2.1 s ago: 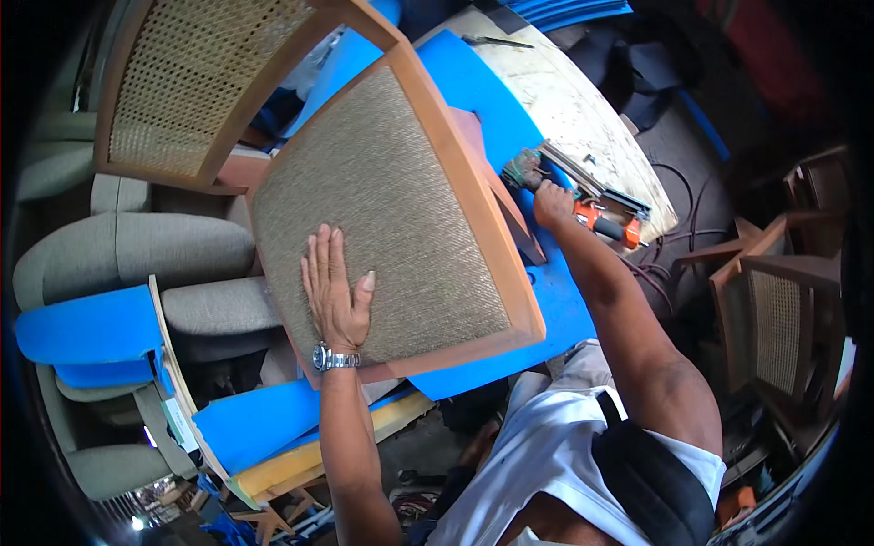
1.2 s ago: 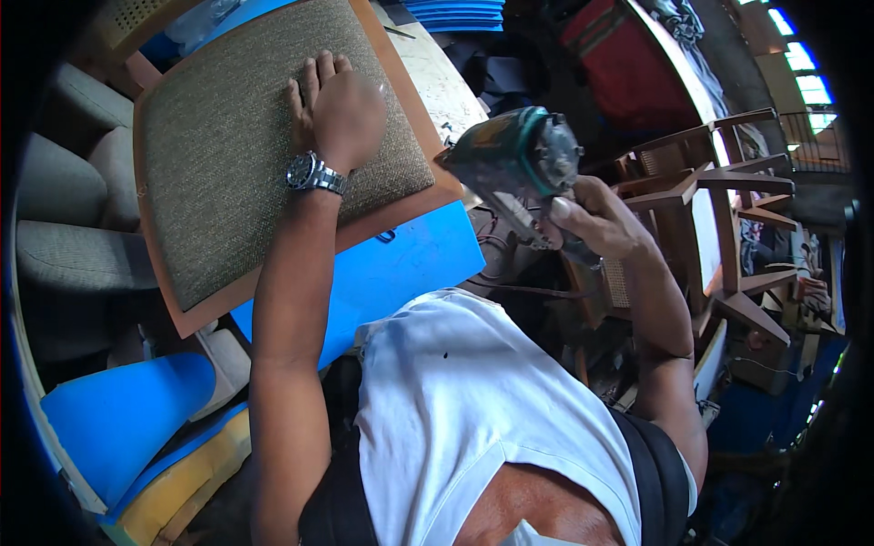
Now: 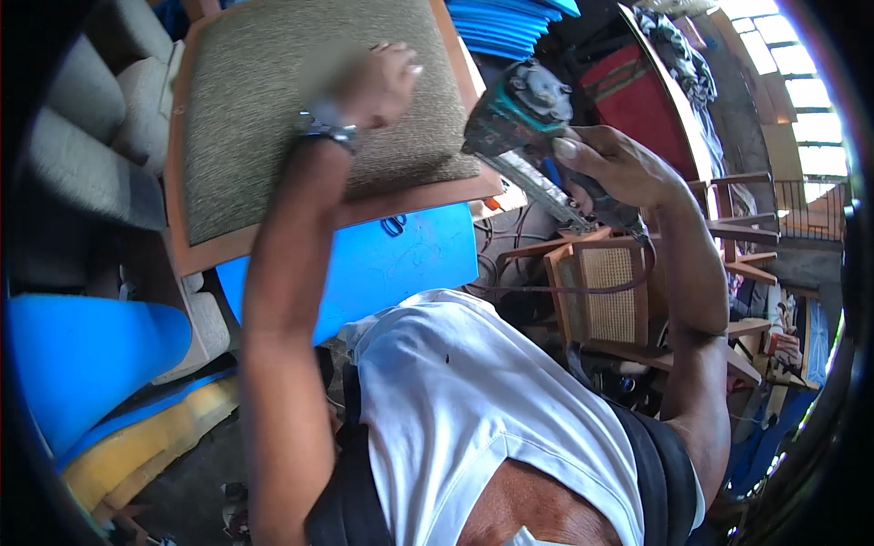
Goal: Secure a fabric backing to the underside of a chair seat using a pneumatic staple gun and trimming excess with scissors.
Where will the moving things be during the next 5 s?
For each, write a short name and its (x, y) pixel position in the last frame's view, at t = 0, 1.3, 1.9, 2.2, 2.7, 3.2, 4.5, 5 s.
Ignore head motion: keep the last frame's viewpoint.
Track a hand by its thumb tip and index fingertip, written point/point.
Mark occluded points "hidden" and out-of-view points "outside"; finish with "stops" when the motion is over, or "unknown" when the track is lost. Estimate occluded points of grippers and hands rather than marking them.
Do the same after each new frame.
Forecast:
green pneumatic nail gun: (539, 141) (437, 128) (621, 191) (602, 204) (595, 159) (482, 93) (144, 177) (146, 182)
left hand: (407, 66)/(398, 40) (108, 223)/(116, 198) (172, 201)/(153, 203) (291, 193)/(201, 152) (211, 215)/(154, 192) (170, 134)/(147, 155) (191, 152)/(163, 142) (191, 157)/(163, 145)
right hand: (555, 146)/(562, 177) (476, 146)/(478, 161) (646, 201)/(619, 218) (614, 206)/(597, 220) (615, 161)/(602, 180) (553, 100)/(521, 135) (127, 186)/(189, 194) (134, 199)/(191, 194)

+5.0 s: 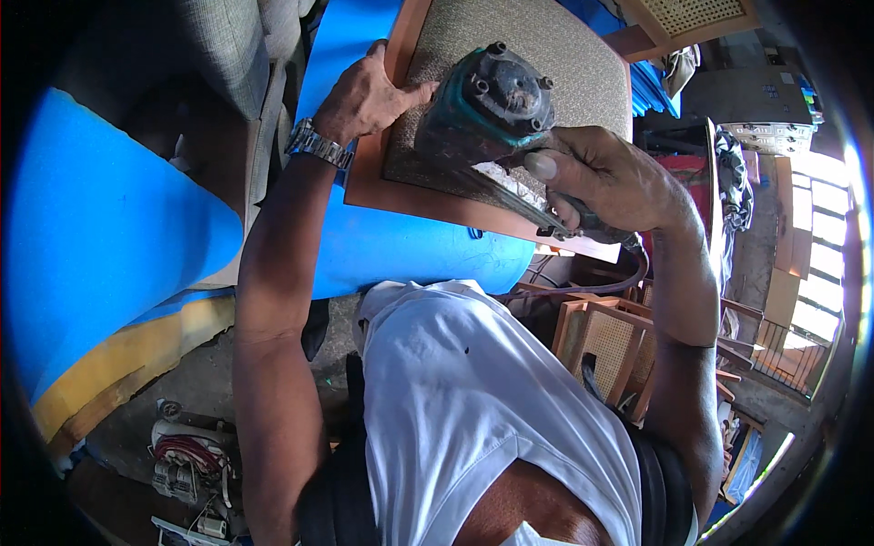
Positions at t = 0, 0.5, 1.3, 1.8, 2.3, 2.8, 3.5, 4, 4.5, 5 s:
green pneumatic nail gun: (508, 136) (669, 164) outside outside outside outside (726, 130) (688, 114) (670, 106) (676, 109)
left hand: (424, 97)/(384, 57) (419, 28)/(377, 48) outside outside outside outside (560, 41)/(556, 20) (615, 85)/(610, 64) stops
right hand: (529, 159)/(543, 189) (690, 188)/(658, 189) outside outside outside outside (741, 125)/(717, 129) (699, 105)/(679, 119) (685, 97)/(666, 111) (687, 97)/(665, 116)

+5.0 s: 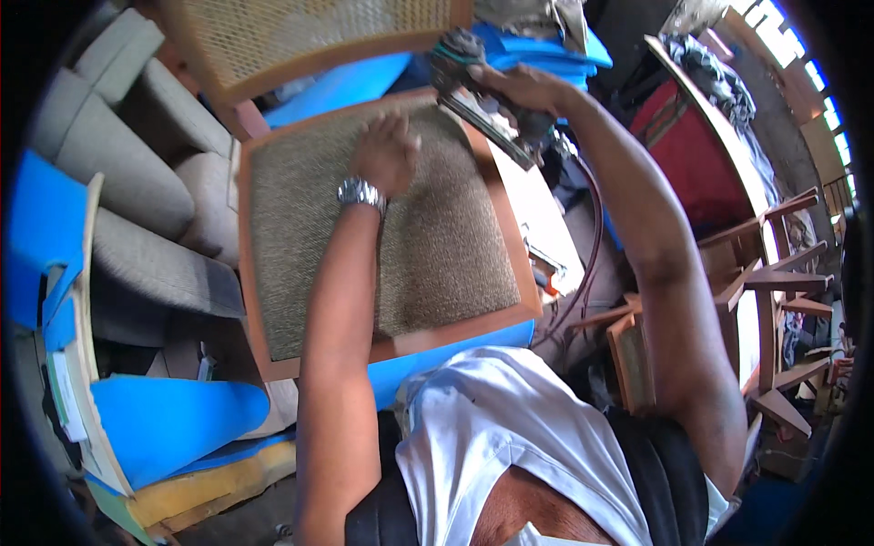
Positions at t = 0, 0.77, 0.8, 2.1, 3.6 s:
green pneumatic nail gun: (485, 93) (245, 200) (244, 203) (559, 156) (584, 221)
left hand: (412, 139)/(400, 115) (259, 291)/(233, 296) (259, 291)/(233, 297) (454, 157)/(436, 126) (496, 164)/(460, 126)
right hand: (471, 71)/(491, 108) (199, 215)/(244, 216) (196, 222)/(241, 222) (575, 146)/(569, 172) (592, 234)/(589, 235)

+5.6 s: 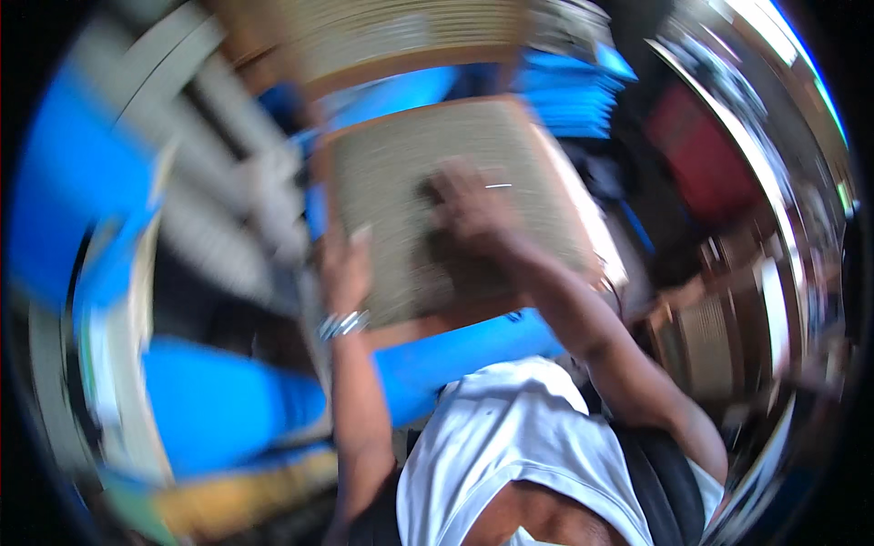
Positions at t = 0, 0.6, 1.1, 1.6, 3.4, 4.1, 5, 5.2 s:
wooden cane-back chair with upholstered seat: (437, 205) (437, 205) (437, 205) (439, 197) hidden (469, 416) (424, 343) (477, 298)
left hand: (367, 236)/(353, 233) (354, 284)/(325, 269) (362, 282)/(365, 281) (347, 252)/(342, 258) unknown
right hand: (453, 196)/(458, 162) (418, 204)/(419, 172) (552, 254)/(552, 244) (559, 250)/(558, 239) (591, 266)/(565, 276) (532, 187)/(496, 203) (668, 207)/(651, 187) (719, 256)/(710, 225)

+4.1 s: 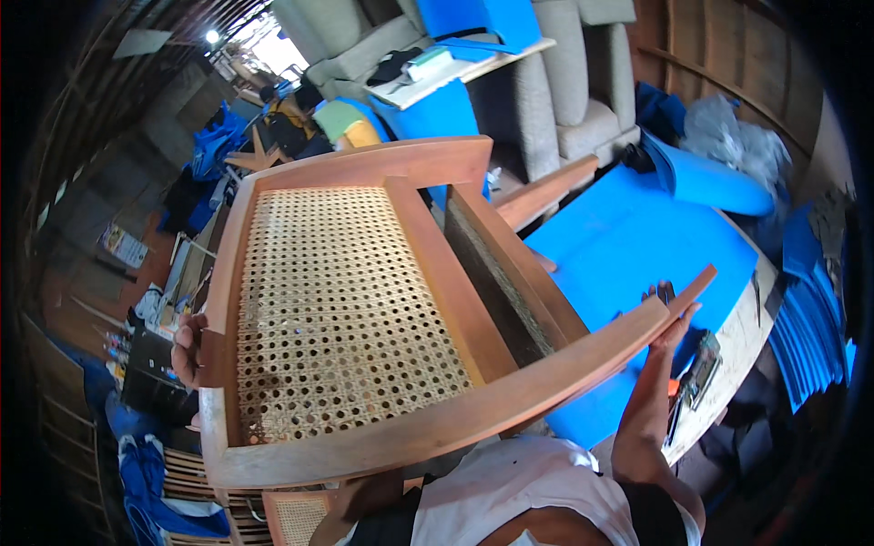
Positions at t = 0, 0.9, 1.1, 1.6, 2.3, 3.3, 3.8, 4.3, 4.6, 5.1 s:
wooden cane-back chair with upholstered seat: (485, 293) (538, 237) (586, 254) (644, 333) (625, 287) (606, 331) (612, 336) (603, 336) (580, 324) (558, 295)
left hand: (178, 365)/(170, 345) (245, 218)/(237, 194) (331, 170)/(326, 144) (554, 147)/(544, 124) (598, 176)/(608, 176) (619, 268)/(629, 207) (559, 274)/(549, 261) (534, 262)/(528, 248) (498, 221)/(499, 216) (497, 227)/(500, 226)
right hand: (699, 307)/(670, 285) (744, 444)/(755, 410) (708, 530)/(741, 496) outside (590, 288)/(665, 264) (612, 276)/(669, 277) outside (632, 515)/(615, 503) (533, 477)/(511, 472) (594, 440)/(593, 438)

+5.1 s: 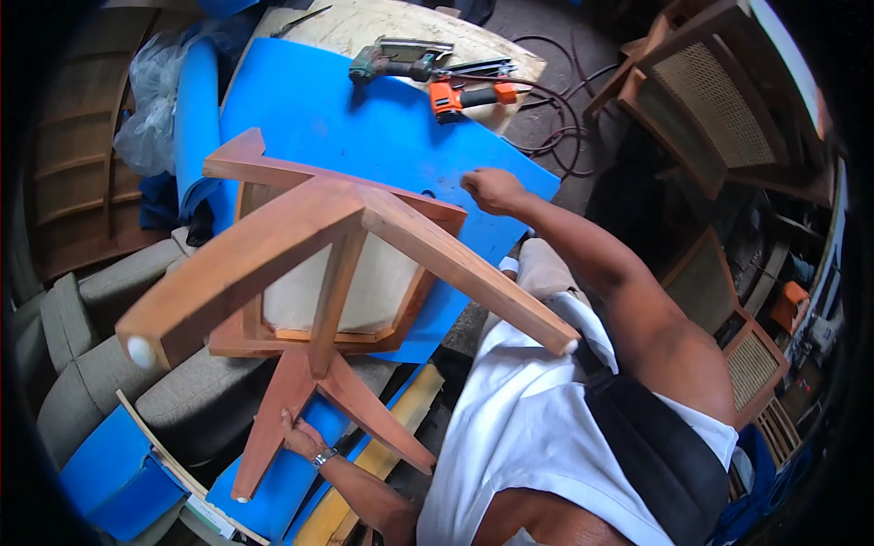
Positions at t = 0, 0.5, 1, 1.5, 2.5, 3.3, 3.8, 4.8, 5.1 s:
wooden cane-back chair with upholstered seat: (335, 280) (344, 289) (341, 269) (311, 263) (315, 234) (320, 260) (306, 256) stops
dark-handled scissors: (429, 195) (418, 189) (414, 141) (414, 141) hidden hidden hidden hidden hidden
left hand: (282, 410)/(281, 405) (282, 413)/(274, 407) (282, 414)/(266, 412) (241, 457)/(228, 427) (222, 399)/(223, 382) (623, 339)/(624, 332) (525, 436)/(530, 430) (518, 425)/(519, 439) (522, 424)/(523, 437)
right hand: (474, 191)/(472, 190) (423, 174)/(426, 173) (392, 168)/(402, 163) (387, 206)/(409, 235) (416, 172)/(426, 214) (433, 248)/(439, 270) (532, 234)/(540, 220) (447, 372)/(443, 371) (459, 373)/(457, 373)

